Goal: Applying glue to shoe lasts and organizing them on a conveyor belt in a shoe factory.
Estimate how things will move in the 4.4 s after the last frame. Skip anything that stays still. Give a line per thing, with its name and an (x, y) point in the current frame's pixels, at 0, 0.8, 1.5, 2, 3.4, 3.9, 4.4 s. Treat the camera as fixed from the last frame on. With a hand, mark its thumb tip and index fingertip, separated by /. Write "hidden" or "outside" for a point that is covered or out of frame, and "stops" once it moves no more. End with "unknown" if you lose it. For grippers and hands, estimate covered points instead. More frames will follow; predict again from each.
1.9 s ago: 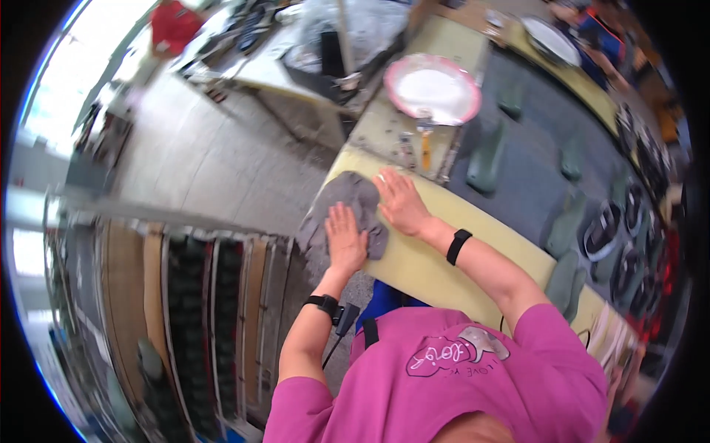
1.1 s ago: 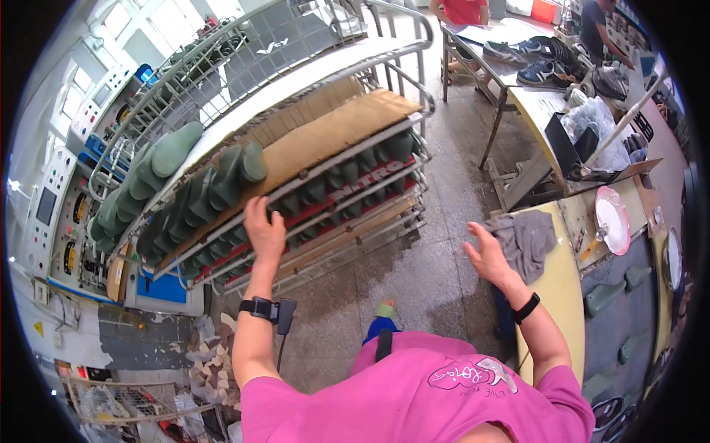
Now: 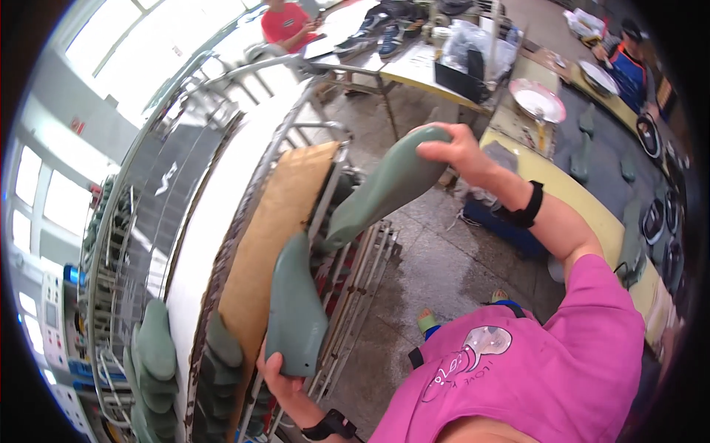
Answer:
green plastic shoe last: (390, 183) (586, 221) (603, 229) (603, 229) (603, 229) (603, 229) (612, 224)
green plastic shoe last: (295, 308) (564, 207) (575, 204) (586, 214) (586, 214) (586, 214) (589, 220)
green plastic shoe last: hidden hidden (230, 348) (217, 350) (535, 240) (563, 201) (550, 178)
left hand: (279, 354)/(277, 328) (544, 224)/(546, 246) (489, 240)/(486, 242) (225, 353)/(214, 361) (458, 255)/(464, 247) (536, 208)/(529, 203) (529, 195)/(521, 182)
right hand: (423, 153)/(413, 144) (583, 211)/(582, 194) (565, 222)/(565, 209) (544, 198)/(543, 196) (505, 259)/(496, 231) (558, 228)/(557, 220) (593, 238)/(599, 220)

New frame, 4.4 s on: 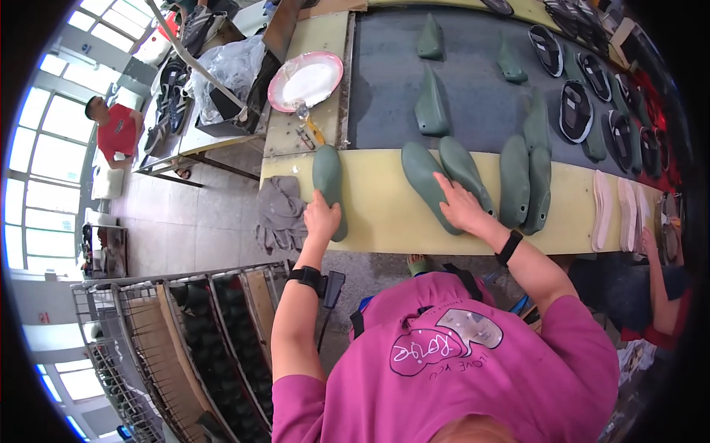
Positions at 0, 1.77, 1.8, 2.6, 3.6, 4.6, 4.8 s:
green plastic shoe last: (465, 174) (498, 168) stops
green plastic shoe last: (428, 185) (470, 166) stops
green plastic shoe last: (328, 190) (327, 197) (327, 197) (327, 197) (333, 206) stops
green plastic shoe last: hidden (197, 391) (201, 386) (387, 191) (364, 188) (355, 176) (355, 176)
left hand: (334, 205)/(318, 197) (199, 383)/(194, 365) (205, 384)/(199, 364) (382, 204)/(375, 178) (341, 203)/(325, 187) (340, 201)/(321, 186) (335, 189)/(317, 173)
right hand: (444, 203)/(447, 172) (361, 237)/(363, 235) (360, 226)/(360, 228) (451, 201)/(444, 202) (365, 231)/(356, 199) (367, 172)/(362, 155) (383, 106)/(376, 108)

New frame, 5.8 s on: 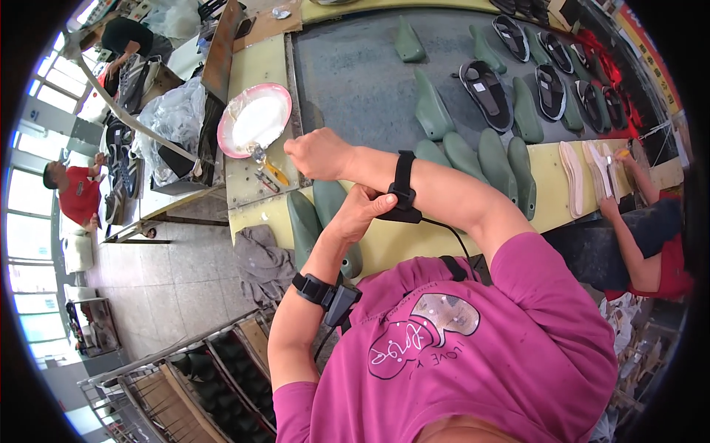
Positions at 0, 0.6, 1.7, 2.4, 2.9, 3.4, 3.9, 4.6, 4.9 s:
green plastic shoe last: (305, 227) (305, 227) (305, 227) (305, 227) (316, 234) (312, 216) (352, 150) (345, 84) (340, 69)
yellow-handled glue brush: (271, 167) (271, 167) (271, 167) (271, 167) (271, 158) (347, 143) (427, 135) (450, 140) (453, 140)
left hand: (394, 197)/(404, 184) (364, 166)/(356, 163) (230, 125)/(232, 123) (278, 192)/(274, 186) (332, 239)/(304, 223) (319, 220)/(310, 200) (358, 147)/(352, 134) (371, 105)/(353, 82) (366, 92)/(354, 71)
right hand: (297, 159)/(299, 155) (327, 155)/(328, 152) (277, 263)/(263, 249) (303, 287)/(301, 279) (287, 174)/(283, 172) (351, 154)/(345, 149) (424, 150)/(422, 146) (462, 155)/(457, 153) (465, 151)/(460, 149)

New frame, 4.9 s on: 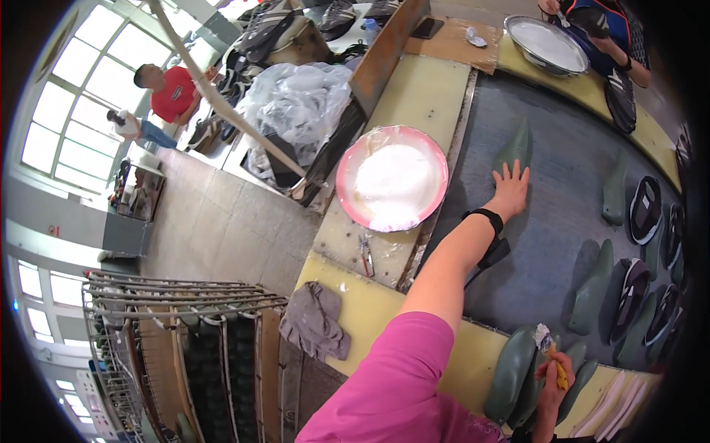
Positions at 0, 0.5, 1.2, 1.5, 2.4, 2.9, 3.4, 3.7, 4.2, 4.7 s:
green plastic shoe last: (509, 373) (509, 373) (509, 373) (509, 373) (509, 373) (516, 382) (503, 377) (495, 394) (466, 339) (460, 363)
green plastic shoe last: (515, 155) (545, 171) stops
green plastic shoe last: (410, 344) (410, 341) (428, 379) (460, 414) (512, 273) (550, 342) stops
yellow-handled glue brush: (552, 357) (532, 376) (525, 418) (531, 422) (533, 400) (543, 392) (542, 389) (542, 385) (539, 384) (541, 391)
left hand: (524, 203)/(528, 172) (423, 345)/(428, 312) (419, 347)/(427, 321) (439, 373)/(454, 348) (494, 244)/(484, 227) (496, 380)/(503, 339) (489, 360)/(511, 327) (480, 370)/(501, 340) (428, 338)/(423, 318) (462, 339)/(449, 311)
right hand: (553, 363)/(552, 357) (537, 362)/(534, 357) (512, 389)/(515, 383) (512, 393)/(515, 387) (498, 399)/(507, 394) (511, 385)/(523, 377) (515, 376)/(524, 370) (514, 371)/(524, 366) (510, 370)/(521, 363) (510, 377)/(525, 371)

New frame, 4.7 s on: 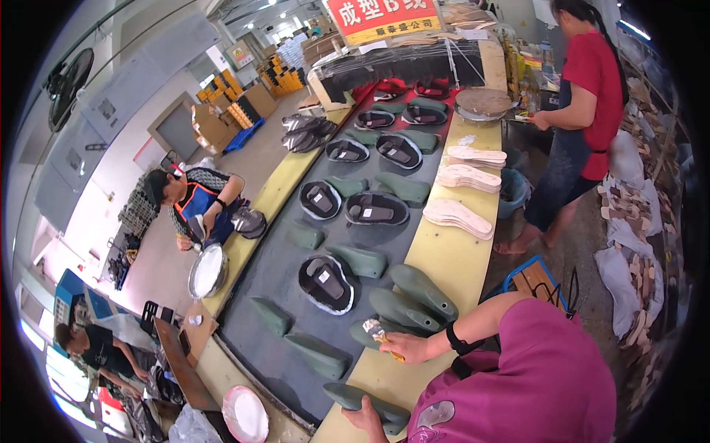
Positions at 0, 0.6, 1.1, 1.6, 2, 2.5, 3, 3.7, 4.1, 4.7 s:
green plastic shoe last: (366, 405) (363, 431) (366, 431) (365, 430) (366, 430) (359, 430) (362, 433) (362, 430) (363, 431) (353, 431)
yellow-handled glue brush: (384, 340) (386, 343) (386, 342) (386, 341) (390, 341) (390, 333) (387, 336) (386, 339) (386, 344) (363, 372)
left hand: (366, 398)/(347, 406) (367, 426)/(352, 431) (367, 426)/(348, 431) (367, 424)/(350, 430) (370, 425)/(355, 430) (371, 418)/(356, 425) (370, 418)/(356, 427) (367, 421)/(352, 428) (368, 422)/(352, 430) (360, 426)/(347, 419)
right hand: (394, 359)/(383, 350) (398, 359)/(387, 352) (399, 359)/(387, 352) (398, 357)/(387, 351) (401, 355)/(390, 351) (403, 347)/(393, 344) (400, 346)/(391, 343) (399, 349)/(389, 347) (402, 354)/(391, 353) (369, 374)/(363, 373)

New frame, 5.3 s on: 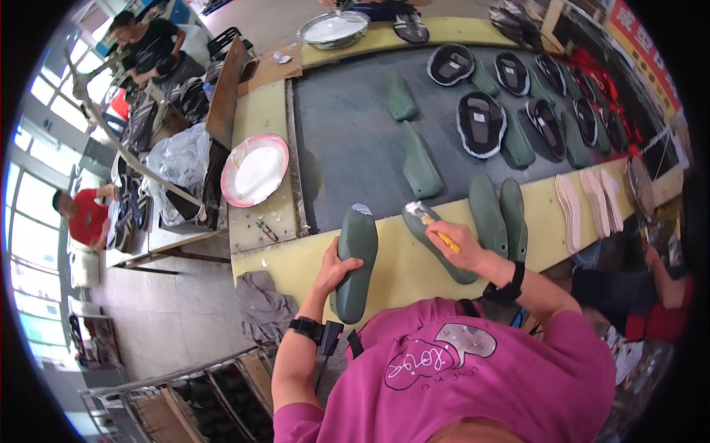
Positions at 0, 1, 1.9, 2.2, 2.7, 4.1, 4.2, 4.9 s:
green plastic shoe last: (438, 243) (438, 243) (438, 243) (418, 233) (402, 236) (344, 178) stops
green plastic shoe last: (356, 264) (336, 167) (330, 109) stops
yellow-handled glue brush: (434, 226) (446, 246) (445, 249) (431, 228) (448, 213) (424, 226) (421, 226) (364, 224)
left hand: (360, 261)/(353, 237) (350, 208)/(339, 178) (361, 182)/(353, 165) (428, 264)/(411, 236) (408, 252)/(390, 222) (344, 176)/(331, 165) (340, 174)/(330, 163) (304, 296)/(300, 290)
right hand: (430, 241)/(431, 236) (445, 267)/(442, 255) (442, 270)/(440, 259) (427, 244)/(426, 232) (446, 222)/(443, 217) (422, 232)/(418, 230) (420, 232)/(415, 231) (368, 239)/(364, 230)

